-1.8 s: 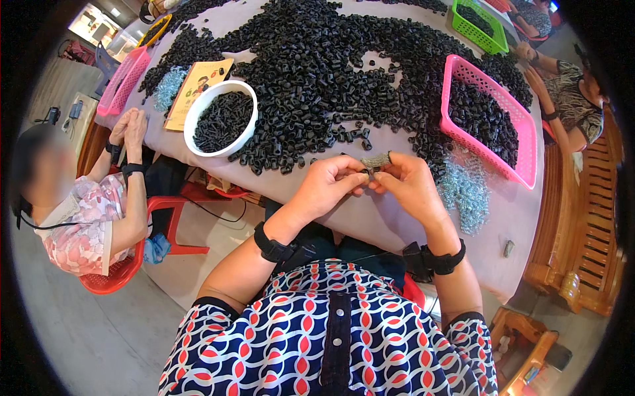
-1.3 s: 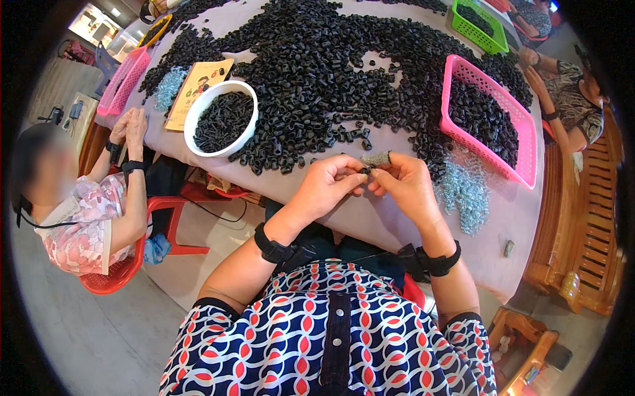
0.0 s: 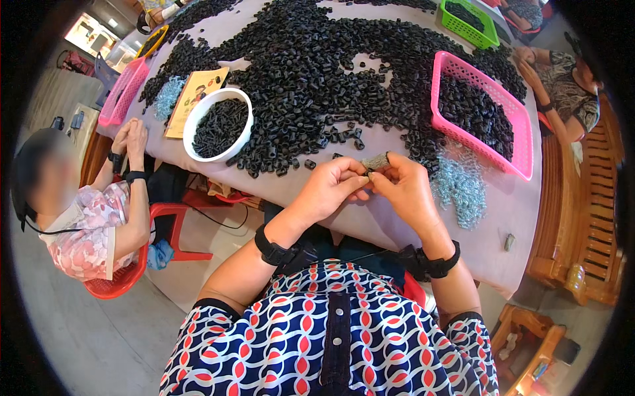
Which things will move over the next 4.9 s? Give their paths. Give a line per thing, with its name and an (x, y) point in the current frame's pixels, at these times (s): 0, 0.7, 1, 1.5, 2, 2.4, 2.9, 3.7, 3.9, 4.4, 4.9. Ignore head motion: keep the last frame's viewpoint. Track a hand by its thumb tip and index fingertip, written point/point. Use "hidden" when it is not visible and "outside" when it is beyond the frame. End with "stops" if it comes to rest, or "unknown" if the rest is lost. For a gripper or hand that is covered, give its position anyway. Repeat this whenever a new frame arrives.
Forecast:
small black plastic cap: (369, 173) (363, 169) (365, 168) (365, 176) (372, 184) (373, 189) hidden hidden hidden hidden hidden
small black plastic cap: hidden hidden hidden hidden hidden hidden hidden (361, 158) (362, 160) (372, 177) (372, 180)
left hand: (364, 178)/(367, 177) (358, 168)/(362, 168) (361, 166)/(365, 166) (362, 170)/(370, 185) (368, 182)/(372, 191) (368, 186)/(370, 193) (366, 176)/(370, 180) (361, 164)/(360, 153) (364, 163)/(358, 156) (371, 181)/(371, 174) (372, 187)/(373, 180)
right hand: (375, 175)/(382, 175) (370, 175)/(378, 174) (357, 179)/(371, 169) (359, 183)/(372, 177) (364, 191)/(379, 185) (362, 198)/(376, 187) (477, 136)/(485, 122) (424, 199)/(427, 191) (416, 196)/(419, 190) (418, 186)/(422, 183) (422, 181)/(428, 176)

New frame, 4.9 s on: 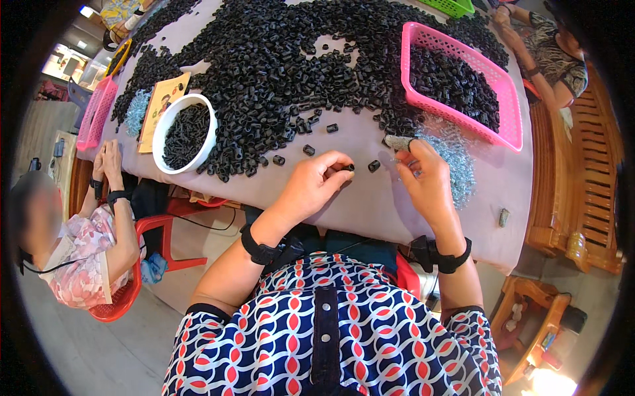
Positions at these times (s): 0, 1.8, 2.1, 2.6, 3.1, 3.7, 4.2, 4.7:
small black plastic cap: (348, 167) (353, 177) (354, 189) (353, 196) (360, 189) (340, 167) (333, 153) (334, 151)
small metal spring: (396, 162) (358, 175) (358, 189) (354, 195) (363, 190) hidden hidden hidden
left hand: (349, 175)/(351, 167) (350, 181)/(351, 171) (351, 195)/(358, 184) (349, 200)/(357, 194) (357, 193)/(363, 190) (338, 177)/(345, 170) (333, 159)/(339, 153) (334, 159)/(341, 151)
right hand: (402, 163)/(408, 157) (365, 176)/(371, 163) (361, 186)/(373, 172) (357, 192)/(361, 183) (367, 189)/(374, 183) (343, 142)/(345, 123) (334, 93)/(339, 73) (336, 98)/(335, 76)

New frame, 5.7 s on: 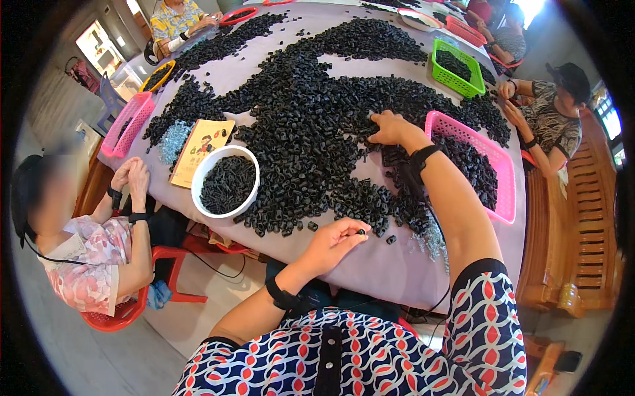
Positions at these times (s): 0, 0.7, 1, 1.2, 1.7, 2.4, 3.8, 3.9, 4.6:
small black plastic cap: (361, 232) (365, 234) (368, 238) (367, 238) (367, 237) (369, 231) (348, 219) (351, 219) (343, 223)
left hand: (360, 238)/(367, 230) (363, 240)/(368, 231) (365, 244)/(371, 234) (366, 245)/(372, 235) (365, 243)/(369, 234) (368, 238)/(372, 229) (347, 223)/(350, 212) (349, 223)/(353, 213) (343, 229)/(347, 219)
right hand: (370, 141)/(372, 119) (360, 161)/(354, 139) (357, 113)/(357, 92) (353, 109)/(352, 84) (345, 131)/(350, 110) (356, 177)/(357, 161) (380, 244)/(380, 226) (376, 244)/(377, 227) (386, 250)/(387, 243)

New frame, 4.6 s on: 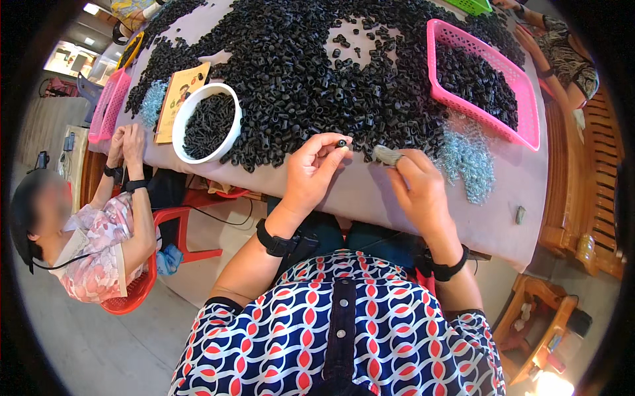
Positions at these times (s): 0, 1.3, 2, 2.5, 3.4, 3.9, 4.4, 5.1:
small black plastic cap: (341, 144) (357, 156) (370, 170) (371, 174) (372, 177) hidden hidden hidden
left hand: (342, 150)/(345, 139) (357, 163)/(358, 152) (366, 177)/(370, 167) (369, 182)/(373, 175) (370, 176)/(376, 189) (371, 167)/(371, 160) (365, 168)/(368, 158) (388, 178)/(393, 166)
right hand: (395, 172)/(395, 163) (384, 168)/(381, 163) (381, 171)/(385, 162) (380, 173)/(386, 169) (366, 182)/(380, 176) (415, 142)/(437, 146) (447, 146)/(452, 140) (424, 178)/(425, 173)

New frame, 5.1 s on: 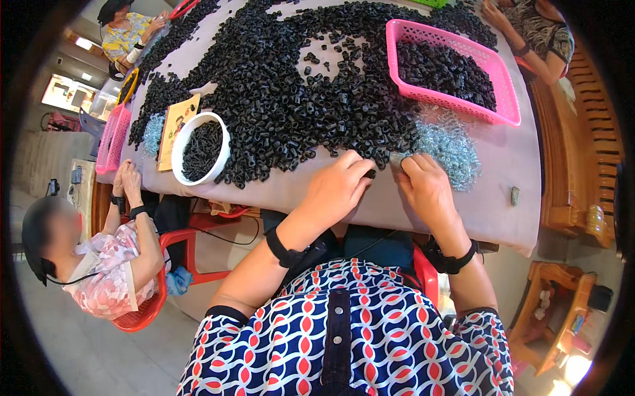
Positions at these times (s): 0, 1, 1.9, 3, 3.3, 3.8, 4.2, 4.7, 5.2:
small black plastic cap: (370, 173) (350, 197) (336, 180) (354, 185) (353, 186) (355, 180) (351, 175) (356, 180) (362, 185)
left hand: (367, 178)/(370, 166) (352, 198)/(357, 196) (333, 185)/(337, 179) (353, 193)/(357, 189) (350, 191)/(355, 186) (351, 183)/(357, 181) (346, 177)/(352, 176) (352, 177)/(360, 187) (358, 183)/(360, 195)
right hand: (403, 173)/(403, 168) (362, 198)/(359, 190) (354, 177)/(346, 167) (357, 177)/(368, 175) (360, 177)/(370, 175) (359, 178)/(368, 176) (347, 188)/(359, 176) (349, 190)/(361, 179) (355, 189)/(369, 182)

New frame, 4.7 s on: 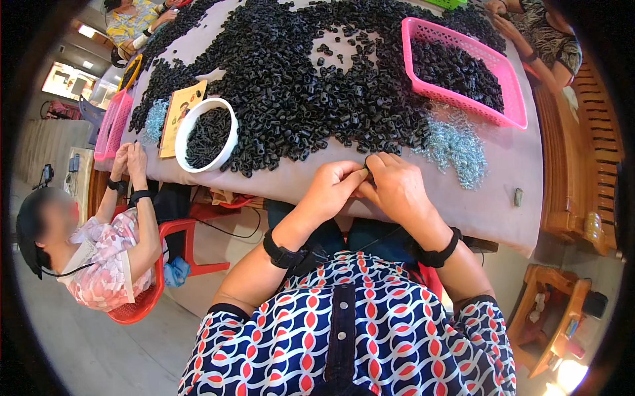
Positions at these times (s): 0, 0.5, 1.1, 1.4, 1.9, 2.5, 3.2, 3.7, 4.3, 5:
small black plastic cap: hidden hidden (359, 157) (357, 151) (362, 163) (366, 168) (373, 169) (373, 173) (361, 168) (349, 164)
small metal spring: hidden hidden hidden hidden (406, 151) (380, 166) (381, 166) (377, 172) (361, 168) (349, 164)
left hand: (365, 170)/(371, 180) (369, 176)/(371, 189) (360, 161)/(358, 151) (357, 156)/(356, 148) (360, 167)/(361, 159) (367, 174)/(369, 164) (365, 172)/(369, 167) (370, 178)/(375, 169) (358, 176)/(360, 168) (347, 170)/(349, 163)
right hand: (361, 183)/(373, 172) (367, 182)/(381, 176) (448, 87)/(458, 86) (416, 151)/(419, 144) (413, 158)/(417, 152) (388, 161)/(384, 141) (387, 162)/(383, 142) (383, 167)/(379, 150) (385, 154)/(382, 141) (380, 155)/(383, 151)

